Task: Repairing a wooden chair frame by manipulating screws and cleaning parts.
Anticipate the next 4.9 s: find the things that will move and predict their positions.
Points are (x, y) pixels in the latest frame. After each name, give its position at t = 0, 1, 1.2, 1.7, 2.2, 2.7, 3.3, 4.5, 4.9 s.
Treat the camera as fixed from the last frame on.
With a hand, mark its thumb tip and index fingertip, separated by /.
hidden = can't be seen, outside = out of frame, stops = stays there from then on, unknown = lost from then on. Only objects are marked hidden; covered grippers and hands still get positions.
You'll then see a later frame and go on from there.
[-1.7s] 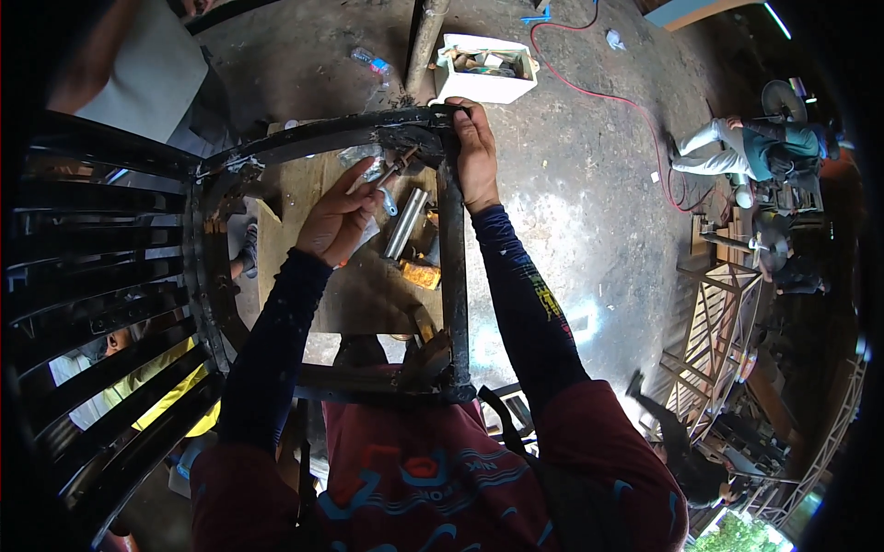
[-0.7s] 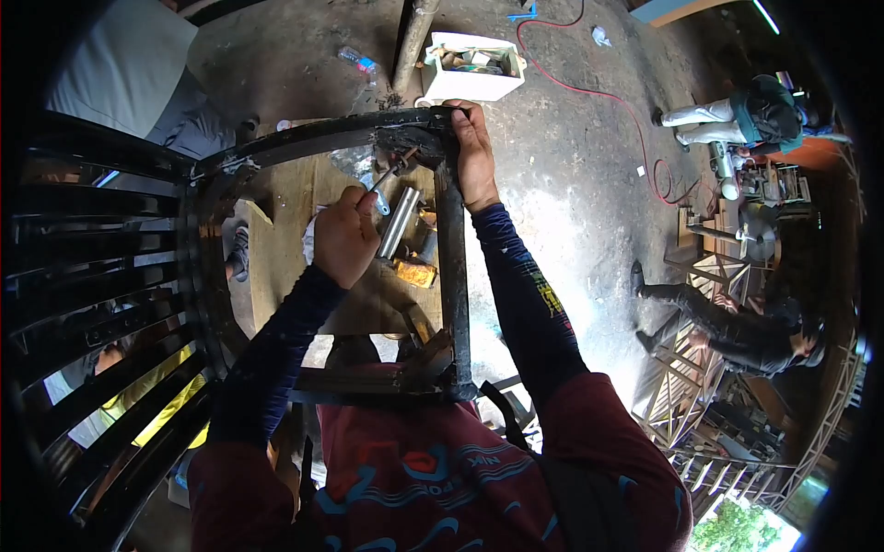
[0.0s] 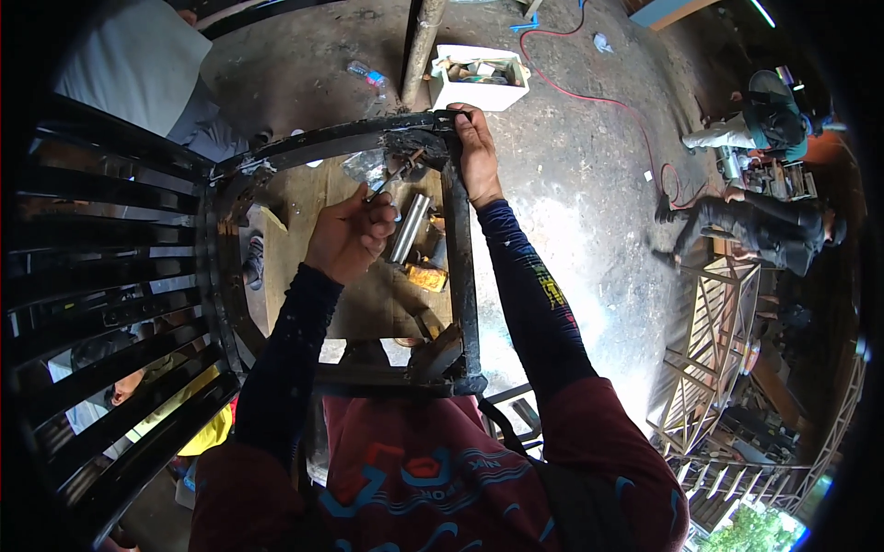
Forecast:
black wooden chair frame: (218, 269) (219, 266) (216, 271) (213, 267) (211, 255) (212, 263) (211, 263) (210, 256) (224, 245)
left hand: (366, 189)/(384, 200) (377, 194)/(391, 208) (366, 188)/(385, 199) (376, 190)/(389, 225) (369, 189)/(375, 200) (379, 194)/(373, 195) (368, 179)/(402, 187) (362, 174)/(374, 202) (352, 192)/(354, 213)
right hand: (463, 115)/(448, 108) (468, 117)/(449, 113) (465, 117)/(447, 111) (462, 120)/(448, 112) (457, 123)/(448, 114) (469, 116)/(449, 113) (484, 114)/(446, 107) (473, 117)/(448, 111) (470, 117)/(446, 112)

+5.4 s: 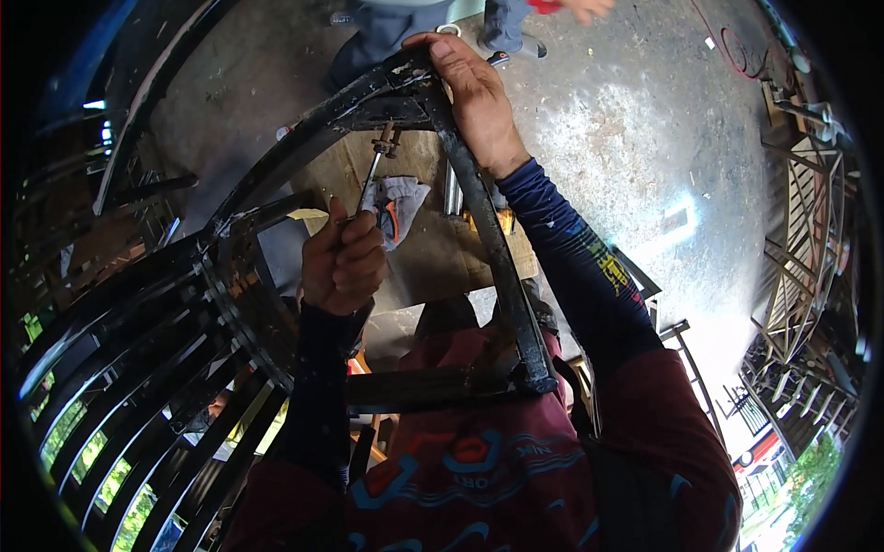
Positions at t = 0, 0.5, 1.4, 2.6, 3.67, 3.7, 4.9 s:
black wooden chair frame: (232, 317) (233, 306) (241, 291) (234, 328) stops
grey cloth rag: (401, 204) (401, 204) (401, 217) (397, 233) (342, 247) (343, 242) (368, 205)
left hand: (328, 196)/(350, 234) (387, 210)/(378, 213) (385, 194)/(380, 174) (339, 191)/(385, 182) (306, 216)/(346, 208) (302, 218)/(336, 210) (332, 194)/(352, 180)

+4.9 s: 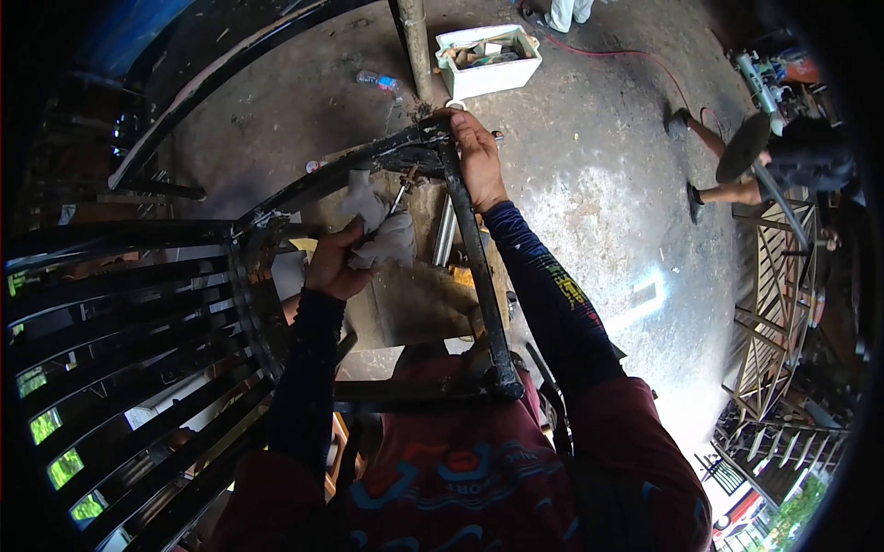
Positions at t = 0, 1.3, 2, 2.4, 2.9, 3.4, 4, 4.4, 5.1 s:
grey cloth rag: (383, 232) (392, 225) (398, 236) (396, 221) (384, 201) (394, 221) (405, 254) (390, 233) (356, 206)
left hand: (353, 220)/(371, 213) (357, 217)/(383, 218) (384, 221)/(400, 236) (362, 226)/(380, 231) (396, 232)/(399, 212) (378, 227)/(402, 218) (359, 239)/(385, 250) (375, 222)/(394, 225) (350, 205)/(370, 196)

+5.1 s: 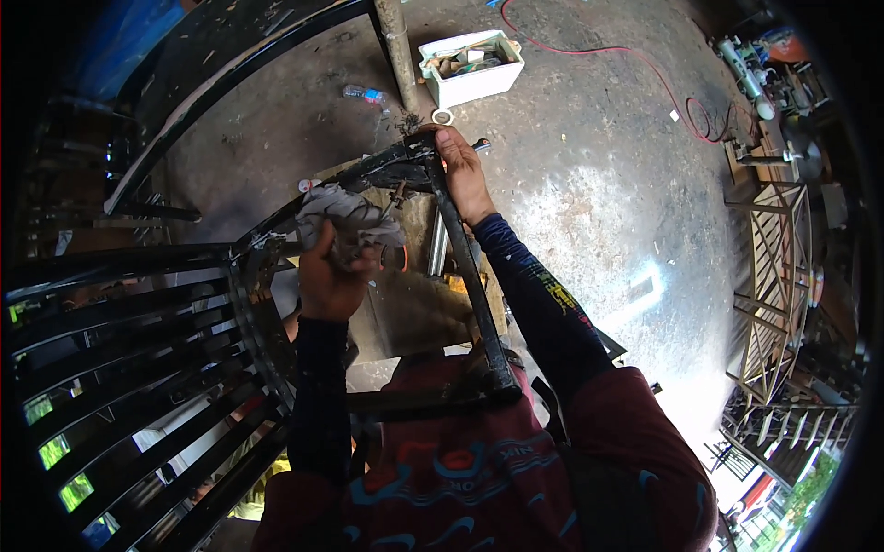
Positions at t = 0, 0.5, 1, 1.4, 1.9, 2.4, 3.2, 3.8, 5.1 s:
black wooden chair frame: (249, 334) (251, 328) (246, 321) (248, 319) (252, 315) (254, 324) (249, 330) (247, 335) (249, 337)
grey cloth rag: (348, 224) (379, 235) (377, 247) (370, 248) (380, 244) (366, 222) (366, 233) (396, 236) (383, 230)
left hand: (343, 223)/(361, 214) (345, 244)/(365, 246) (345, 243)/(374, 251) (329, 243)/(358, 235) (352, 258)/(375, 254) (398, 244)/(395, 242) (396, 246)/(387, 222) (369, 242)/(394, 248) (355, 240)/(387, 233)

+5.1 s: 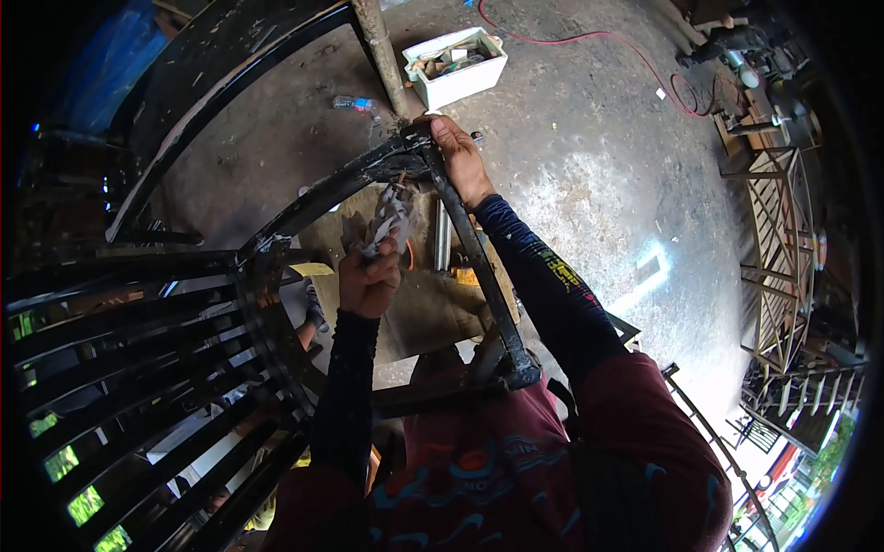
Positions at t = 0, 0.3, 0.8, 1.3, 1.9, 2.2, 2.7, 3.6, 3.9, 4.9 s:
black wooden chair frame: (260, 342) (255, 331) (253, 322) (256, 319) (260, 314) (261, 315) (259, 329) (255, 317) (259, 321) (260, 326)
grey cloth rag: (387, 224) (381, 223) (368, 237) (376, 231) (369, 249) (384, 243) (355, 225) (379, 232) (381, 230) (389, 231)
left hand: (359, 236)/(391, 226) (360, 231)/(388, 236) (340, 237)/(378, 220) (349, 240)/(385, 236) (378, 243)/(402, 230) (393, 244)/(405, 238) (374, 233)/(398, 217) (367, 243)/(387, 247) (395, 240)/(388, 220) (374, 246)/(372, 245)

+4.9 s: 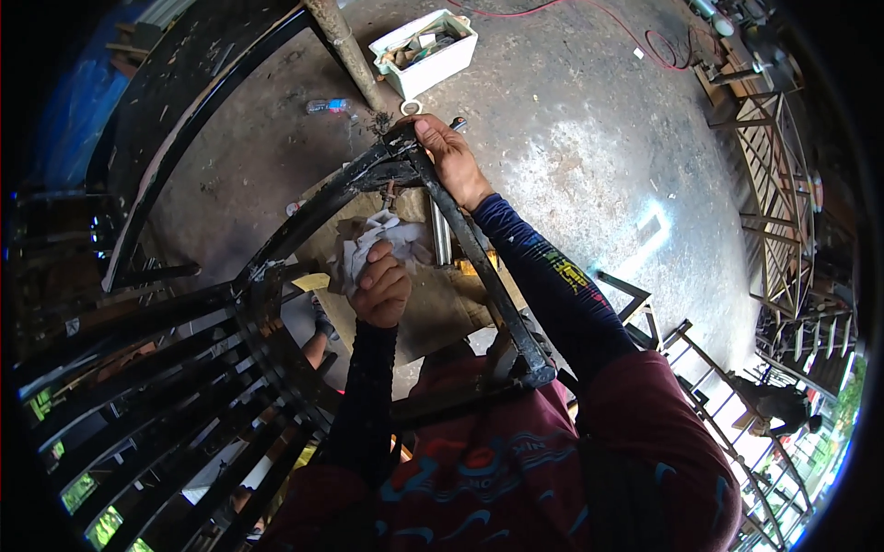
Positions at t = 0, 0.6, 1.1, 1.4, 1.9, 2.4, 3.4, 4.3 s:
grey cloth rag: (383, 241) (406, 215) (396, 256) (365, 250) (366, 246) (402, 248) (365, 239) (373, 252)
left hand: (370, 259)/(368, 259) (393, 242)/(390, 235) (368, 251)/(406, 248) (353, 257)/(381, 245) (358, 259)/(386, 250) (383, 250)/(372, 229) (349, 254)/(383, 254) (367, 247)/(390, 230)

